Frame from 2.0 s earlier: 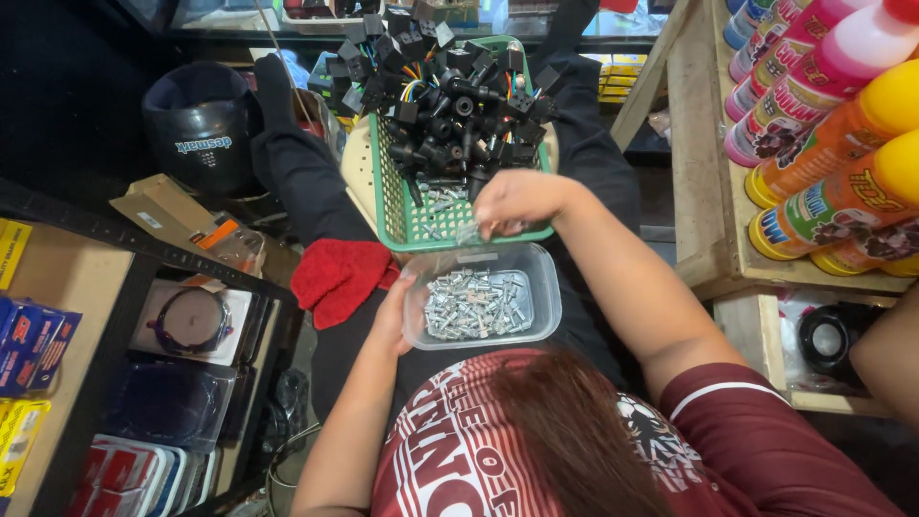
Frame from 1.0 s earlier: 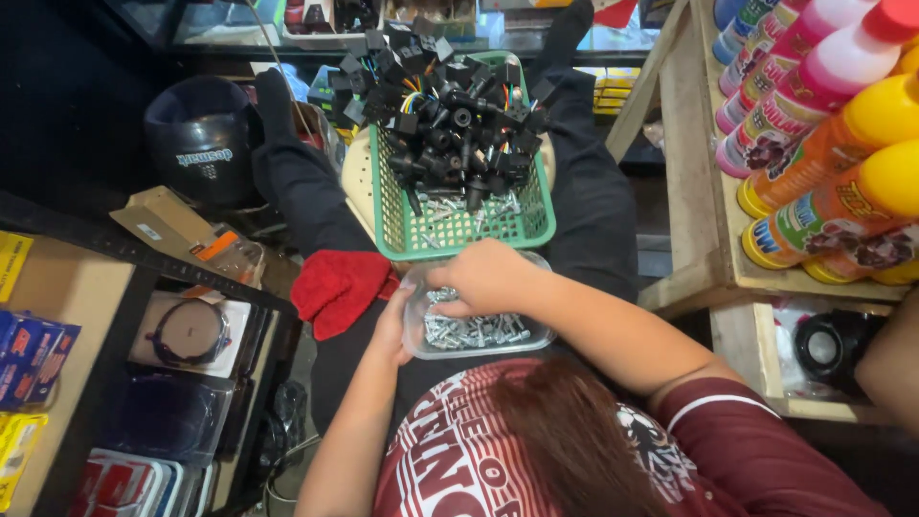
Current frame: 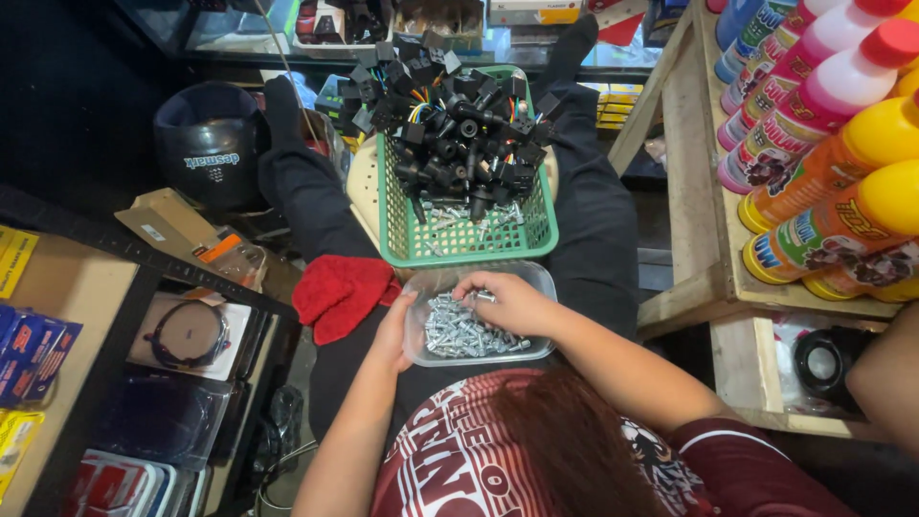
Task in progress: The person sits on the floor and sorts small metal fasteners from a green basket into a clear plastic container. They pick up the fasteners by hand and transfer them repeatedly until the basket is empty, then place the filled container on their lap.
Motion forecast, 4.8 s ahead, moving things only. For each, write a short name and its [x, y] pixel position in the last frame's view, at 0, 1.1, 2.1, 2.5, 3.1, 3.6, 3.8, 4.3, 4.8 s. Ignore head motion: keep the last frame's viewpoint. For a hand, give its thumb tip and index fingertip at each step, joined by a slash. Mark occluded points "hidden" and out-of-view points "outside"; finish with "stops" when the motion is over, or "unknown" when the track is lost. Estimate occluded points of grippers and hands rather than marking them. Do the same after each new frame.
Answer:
silver bolt: [482, 296] [467, 279] [557, 233] [668, 299] [689, 291] [799, 300] [775, 304] [550, 270] hidden
right hand: [466, 304]/[455, 298] [472, 260]/[460, 258] [533, 258]/[526, 264] [620, 311]/[633, 310] [620, 296]/[642, 300] [780, 314]/[769, 292] [737, 329]/[725, 300] [519, 295]/[525, 284] [480, 309]/[458, 277]

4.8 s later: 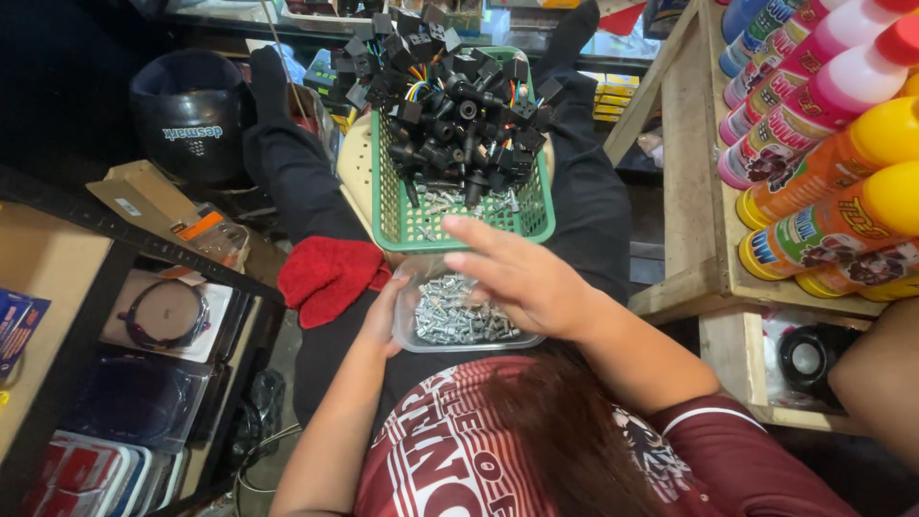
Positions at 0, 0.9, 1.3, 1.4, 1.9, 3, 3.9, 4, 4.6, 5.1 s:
small bunch of silver and brass fasteners: [441, 200] hidden hidden hidden hidden [462, 292] hidden hidden hidden hidden
small bunch of silver fasteners: [501, 203] hidden hidden hidden hidden hidden hidden hidden [482, 217] [479, 227]
right hand: [480, 292]/[460, 258] [442, 190]/[432, 181] [429, 207]/[415, 191] [433, 207]/[421, 189] [437, 204]/[435, 200] [450, 254]/[432, 233] [497, 217]/[500, 218] [495, 216]/[499, 215] [481, 228]/[494, 195] [477, 232]/[497, 195]

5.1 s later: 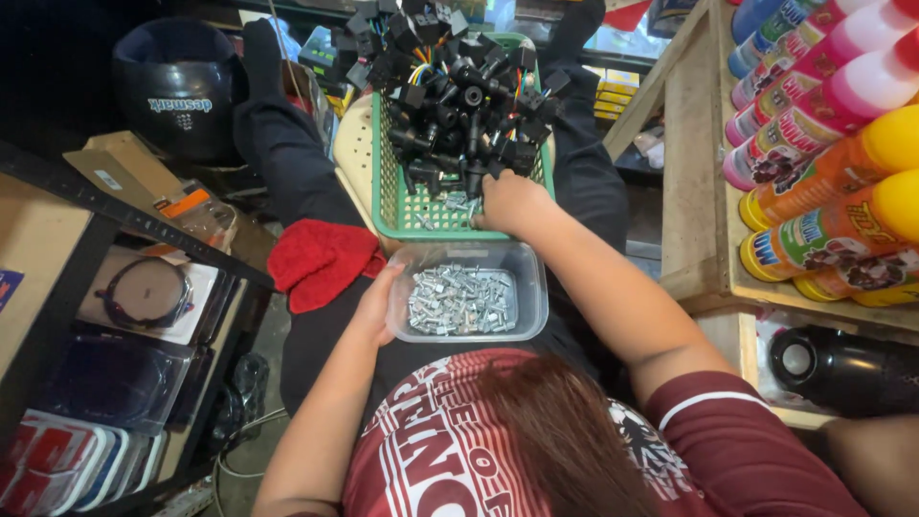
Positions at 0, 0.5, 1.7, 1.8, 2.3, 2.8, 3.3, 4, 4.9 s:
small bunch of silver fasteners: [475, 217] [473, 212] [473, 217] [471, 217] [473, 218] [460, 208] [534, 172] hidden hidden
right hand: [473, 222]/[494, 185] [468, 216]/[490, 197] [479, 235]/[465, 225] [476, 234]/[463, 227] [474, 235]/[468, 233] [456, 212]/[467, 210] [531, 175]/[540, 157] [493, 235]/[496, 232] [450, 194]/[445, 185]

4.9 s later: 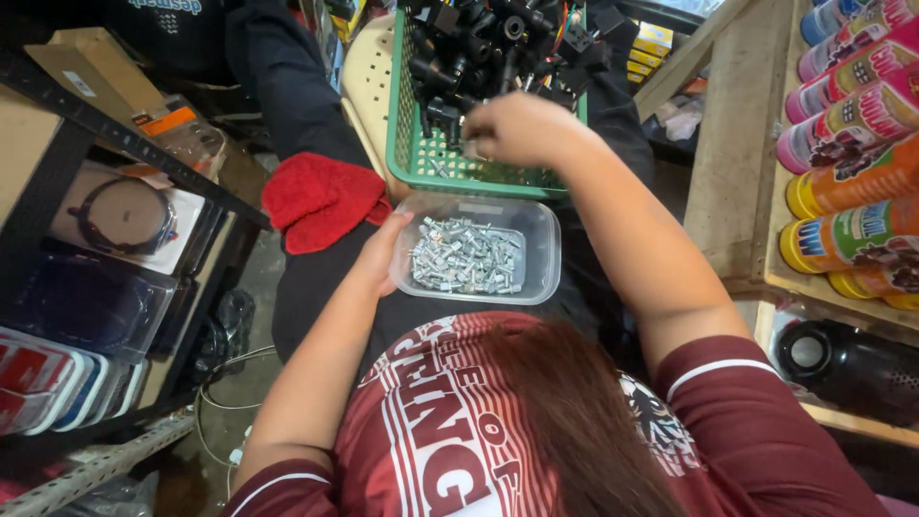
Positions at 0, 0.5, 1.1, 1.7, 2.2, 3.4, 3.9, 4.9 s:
small bunch of silver bolts: hidden [457, 168] [464, 169] [471, 162] [508, 172] [861, 222] [778, 215] hidden
right hand: [477, 138]/[472, 128] [482, 183]/[464, 142] [474, 191]/[453, 176] [471, 174]/[463, 165] [509, 167]/[498, 141] outside/[904, 225] [843, 278]/[808, 218] [498, 134]/[496, 142]

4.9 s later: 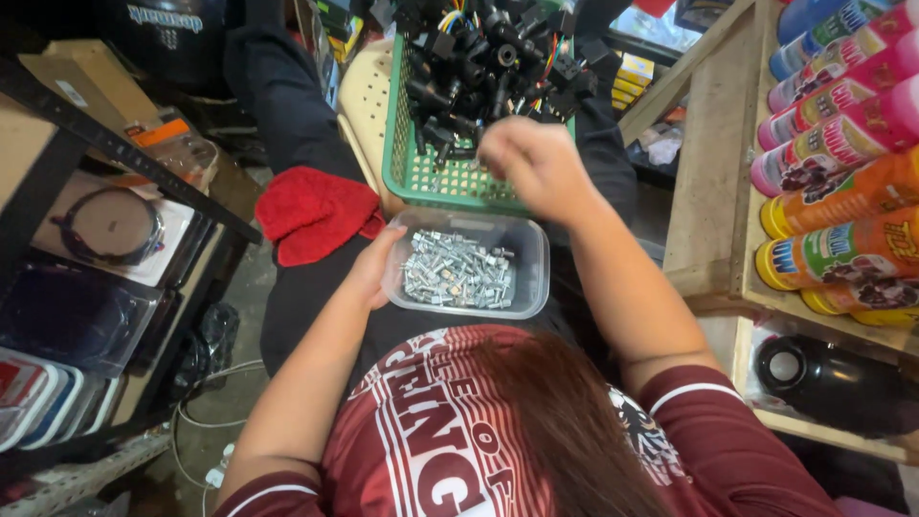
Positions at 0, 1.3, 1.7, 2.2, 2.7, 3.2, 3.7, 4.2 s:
right hand: [488, 152]/[486, 160] [469, 141]/[472, 144] [457, 139]/[466, 126] [521, 165]/[524, 158] [515, 163]/[516, 167] [497, 177]/[501, 161] [500, 171]/[500, 165] [488, 195]/[478, 172]

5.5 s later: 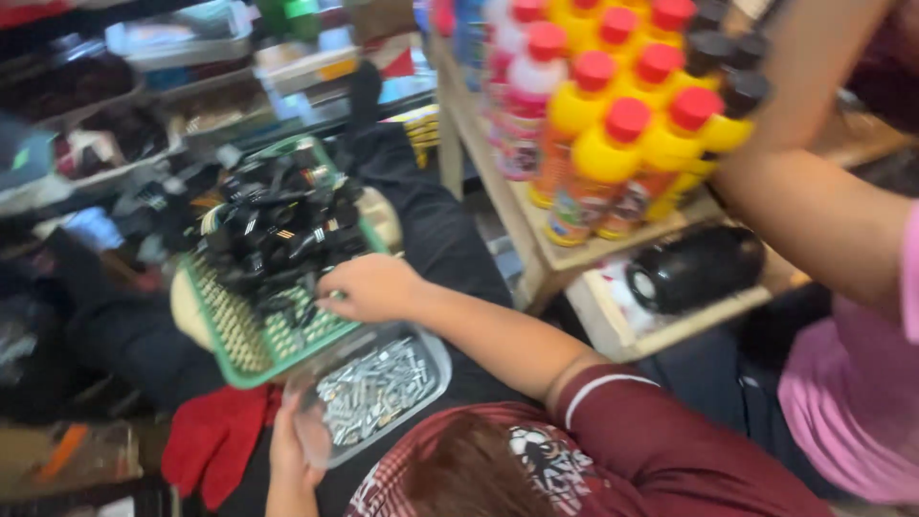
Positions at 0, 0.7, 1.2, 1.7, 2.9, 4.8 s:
clear plastic container: [368, 391] [359, 396] [365, 393] [378, 396] [387, 389] hidden
right hand: [325, 305]/[328, 295] [334, 287]/[334, 285] [359, 290]/[358, 286] [363, 286]/[365, 283] [373, 321]/[362, 312] [344, 314]/[346, 311]

